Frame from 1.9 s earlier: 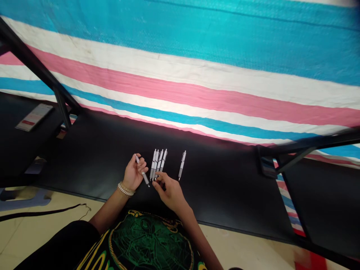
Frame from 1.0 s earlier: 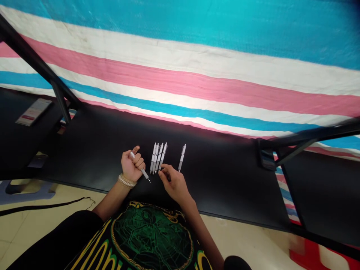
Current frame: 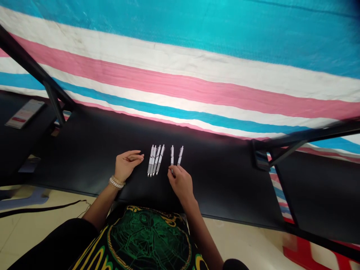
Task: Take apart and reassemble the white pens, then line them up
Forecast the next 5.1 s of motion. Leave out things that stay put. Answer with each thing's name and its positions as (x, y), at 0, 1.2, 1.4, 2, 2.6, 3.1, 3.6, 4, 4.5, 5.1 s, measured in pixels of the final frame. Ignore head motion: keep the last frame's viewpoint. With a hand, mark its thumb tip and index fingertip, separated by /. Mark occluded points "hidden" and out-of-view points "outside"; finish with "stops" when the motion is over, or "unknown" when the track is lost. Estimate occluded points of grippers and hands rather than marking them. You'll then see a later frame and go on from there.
white pen with grey grip: (160, 159) (160, 159) (160, 159) (163, 160) (152, 164) (152, 162) (154, 161) (152, 159) stops
left hand: (143, 159)/(140, 152) (142, 158)/(139, 153) (141, 157)/(139, 152) (141, 158)/(139, 153) (147, 155)/(149, 152) (143, 152)/(145, 151) (143, 151)/(145, 150) (143, 151)/(145, 150) (139, 149)/(139, 149) (140, 150)/(141, 150)
right hand: (171, 169)/(169, 169) (164, 168)/(162, 163) (159, 168)/(157, 165) (162, 169)/(161, 171) (162, 171)/(157, 170) (160, 170)/(158, 166) (161, 169)/(160, 168) (164, 169)/(158, 162) (171, 170)/(163, 165) (170, 171)/(162, 165)

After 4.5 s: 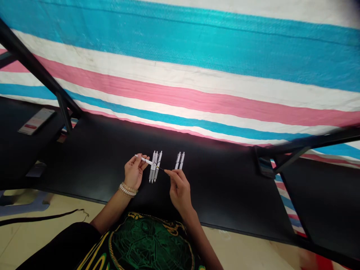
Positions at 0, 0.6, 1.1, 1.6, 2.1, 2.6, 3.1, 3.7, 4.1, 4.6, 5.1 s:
white pen with grey grip: (150, 163) (152, 164) (152, 165) (158, 169) (158, 170) (157, 170) (157, 170) (151, 171) (146, 177) (147, 176) (165, 167)
left hand: (141, 155)/(142, 155) (142, 156)/(143, 156) (144, 157)/(144, 157) (149, 160)/(150, 161) (149, 160)/(150, 160) (148, 160)/(148, 160) (149, 160)/(150, 160) (144, 157)/(148, 158) (140, 157)/(143, 157) (141, 155)/(144, 157) (155, 160)/(159, 156)
right hand: (172, 176)/(165, 171) (171, 177)/(164, 171) (169, 177)/(161, 171) (168, 175)/(165, 169) (166, 175)/(168, 168) (166, 177)/(167, 169) (166, 176)/(166, 170) (159, 183)/(162, 173) (163, 181)/(164, 172) (163, 181)/(164, 173) (164, 181)/(160, 179)

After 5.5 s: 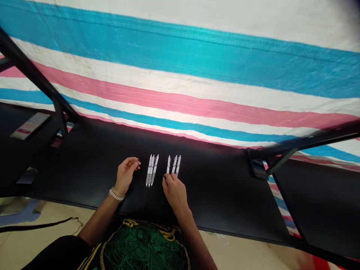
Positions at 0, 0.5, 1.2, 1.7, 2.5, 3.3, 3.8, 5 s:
white pen with grey grip: (155, 170) (155, 170) (157, 168) (149, 174) (147, 172) (146, 168) (145, 169) (140, 164)
right hand: (165, 177)/(163, 177) (158, 176)/(157, 173) (155, 177)/(155, 178) (155, 184)/(155, 185) (159, 179)/(158, 174) (158, 177)/(157, 173) (156, 177)/(156, 167) (160, 178)/(154, 173)

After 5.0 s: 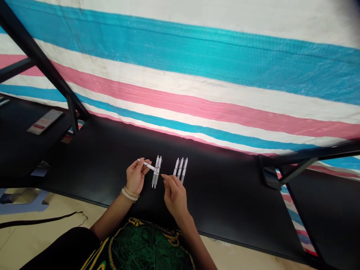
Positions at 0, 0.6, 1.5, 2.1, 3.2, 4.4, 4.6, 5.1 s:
white pen with grey grip: (152, 167) (153, 171) (153, 174) (152, 173) (147, 177) (148, 179) (155, 177) (170, 172)
left hand: (143, 159)/(144, 159) (145, 162)/(145, 160) (143, 164)/(144, 163) (143, 164)/(144, 162) (142, 163)/(144, 161) (143, 163)/(151, 168) (148, 166)/(157, 166) (147, 169)/(146, 164)
right hand: (166, 181)/(161, 175) (165, 181)/(158, 175) (162, 182)/(162, 174) (162, 182)/(164, 173) (154, 186)/(153, 180) (148, 195)/(146, 194) (156, 191)/(152, 189) (168, 181)/(165, 180)

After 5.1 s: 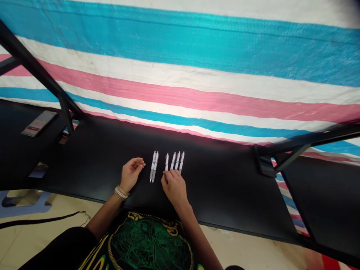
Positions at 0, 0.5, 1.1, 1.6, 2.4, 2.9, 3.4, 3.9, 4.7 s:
white pen with grey grip: (155, 167) (155, 167) (155, 167) (154, 164) (155, 166) (155, 166) (155, 166) (155, 166) (159, 160)
left hand: (144, 164)/(143, 159) (144, 164)/(143, 160) (144, 166)/(144, 161) (144, 167)/(144, 164) (145, 166)/(146, 164) (148, 165)/(149, 164) (148, 164)/(148, 161) (152, 158)/(151, 153) (160, 163)/(161, 159)
right hand: (165, 175)/(162, 173) (162, 174)/(160, 173) (153, 177)/(152, 177) (154, 177)/(152, 177) unknown

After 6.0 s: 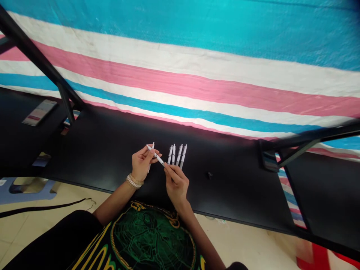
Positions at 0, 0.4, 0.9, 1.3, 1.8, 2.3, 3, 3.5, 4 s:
left hand: (153, 150)/(153, 145) (150, 148)/(149, 146) (151, 149)/(150, 147) (151, 150)/(150, 148) (151, 150)/(150, 148) (147, 148)/(146, 147) (151, 151)/(150, 150) stops
right hand: (166, 169)/(163, 163) (166, 166)/(165, 159) (165, 166)/(165, 159) (165, 167)/(164, 161) (168, 168)/(164, 167) (174, 174)/(165, 162) (171, 173)/(165, 162) (168, 170)/(173, 160) (170, 170)/(172, 163)

